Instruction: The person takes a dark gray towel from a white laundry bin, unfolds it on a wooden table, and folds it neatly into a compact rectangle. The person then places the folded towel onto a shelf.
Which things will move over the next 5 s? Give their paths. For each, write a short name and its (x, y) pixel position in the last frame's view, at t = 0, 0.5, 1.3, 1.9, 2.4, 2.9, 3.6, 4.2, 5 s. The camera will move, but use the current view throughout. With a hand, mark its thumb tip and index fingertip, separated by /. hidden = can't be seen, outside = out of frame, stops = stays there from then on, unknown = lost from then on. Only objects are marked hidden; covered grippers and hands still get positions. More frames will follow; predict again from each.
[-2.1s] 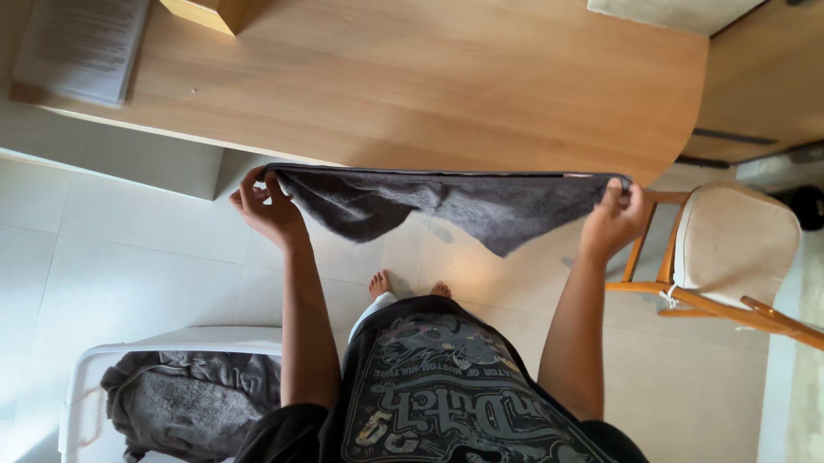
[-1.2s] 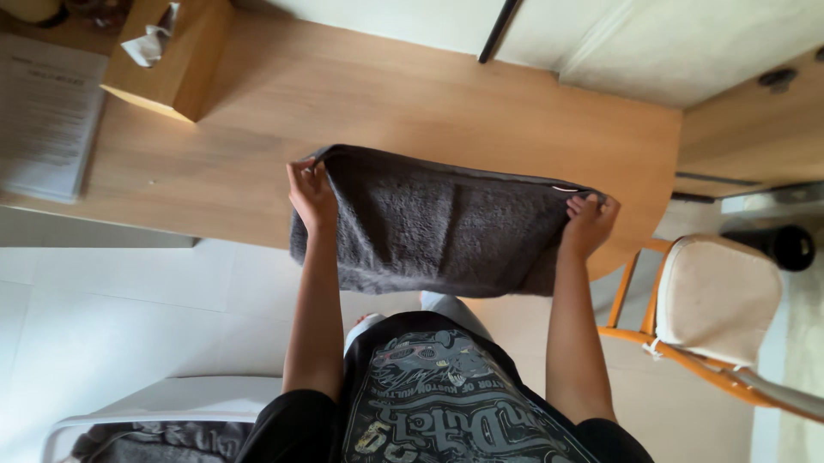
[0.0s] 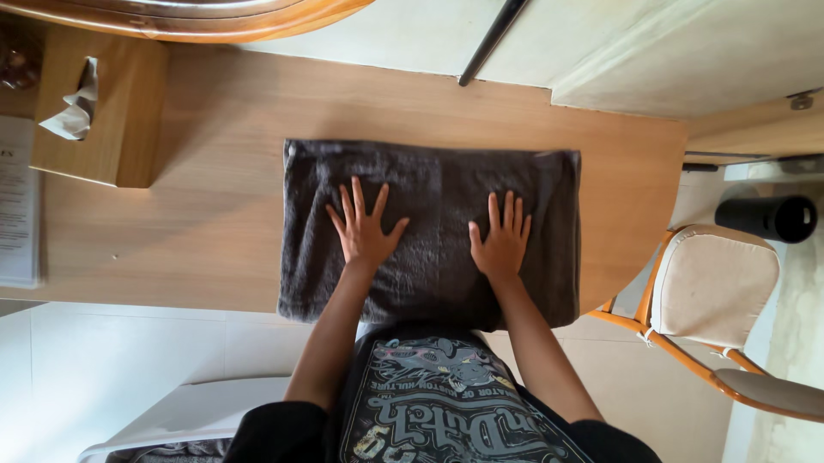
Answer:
dark gray towel: (431, 237) (427, 213) (427, 207) (427, 210) (428, 228) (428, 228) (435, 241) (433, 271) (428, 286)
left hand: (406, 221)/(384, 186) (412, 200)/(392, 164) (409, 226)/(387, 191) (338, 317)/(309, 309) (366, 326)/(363, 316) (370, 315)/(373, 308) (386, 320)/(392, 311) (357, 353)/(365, 341) (326, 375)/(297, 370)
right hand: (472, 223)/(493, 194) (461, 208)/(481, 179) (529, 250)/(549, 230) (559, 285)/(570, 284) (473, 345)/(473, 342) (435, 366)/(433, 363) (439, 300)/(430, 290) (449, 367)/(442, 355) (455, 377)/(449, 366)

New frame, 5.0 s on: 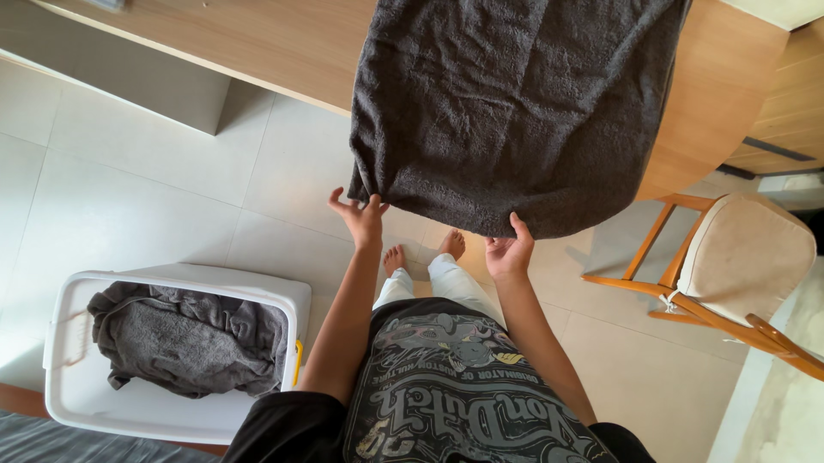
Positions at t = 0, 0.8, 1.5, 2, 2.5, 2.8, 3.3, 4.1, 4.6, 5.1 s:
dark gray towel: (512, 108) (513, 103) (512, 100) (503, 114) (494, 125) (508, 114) (529, 84) (525, 51) (529, 40) (532, 55)
left hand: (377, 196)/(345, 188) (324, 183)/(322, 181) (351, 186)/(356, 192) (390, 179)/(400, 178) (320, 174)/(335, 164) (297, 157)/(305, 155) (308, 126)/(311, 123) outside (471, 26)/outside (466, 46)/(466, 32)
right hand: (515, 216)/(508, 209) (525, 211)/(520, 206) (517, 211)/(512, 206) (523, 218)/(517, 213) (584, 241)/(574, 229) (654, 245)/(638, 235) (696, 189)/(683, 180) (677, 91)/(678, 90) (605, 60)/(618, 32) (612, 89)/(617, 81)

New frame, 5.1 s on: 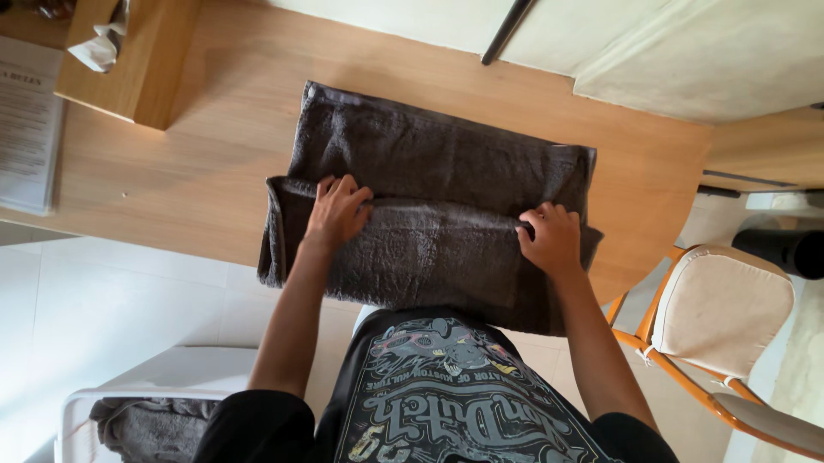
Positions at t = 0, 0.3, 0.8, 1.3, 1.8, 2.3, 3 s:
dark gray towel: (435, 208) (435, 204) (447, 196) (442, 179) (437, 170) (430, 168) (421, 177)
left hand: (368, 209)/(367, 196) (383, 156)/(360, 145) (334, 116)/(320, 101) (305, 85)/(297, 77) (311, 161)/(294, 153) (290, 210)/(273, 207) (261, 220)/(274, 226)
right hand: (520, 229)/(525, 221) (550, 180)/(560, 177) (585, 168)/(598, 160) (591, 150)/(600, 138) (368, 121)/(365, 102) (336, 92)/(338, 78) (319, 91)/(321, 82)

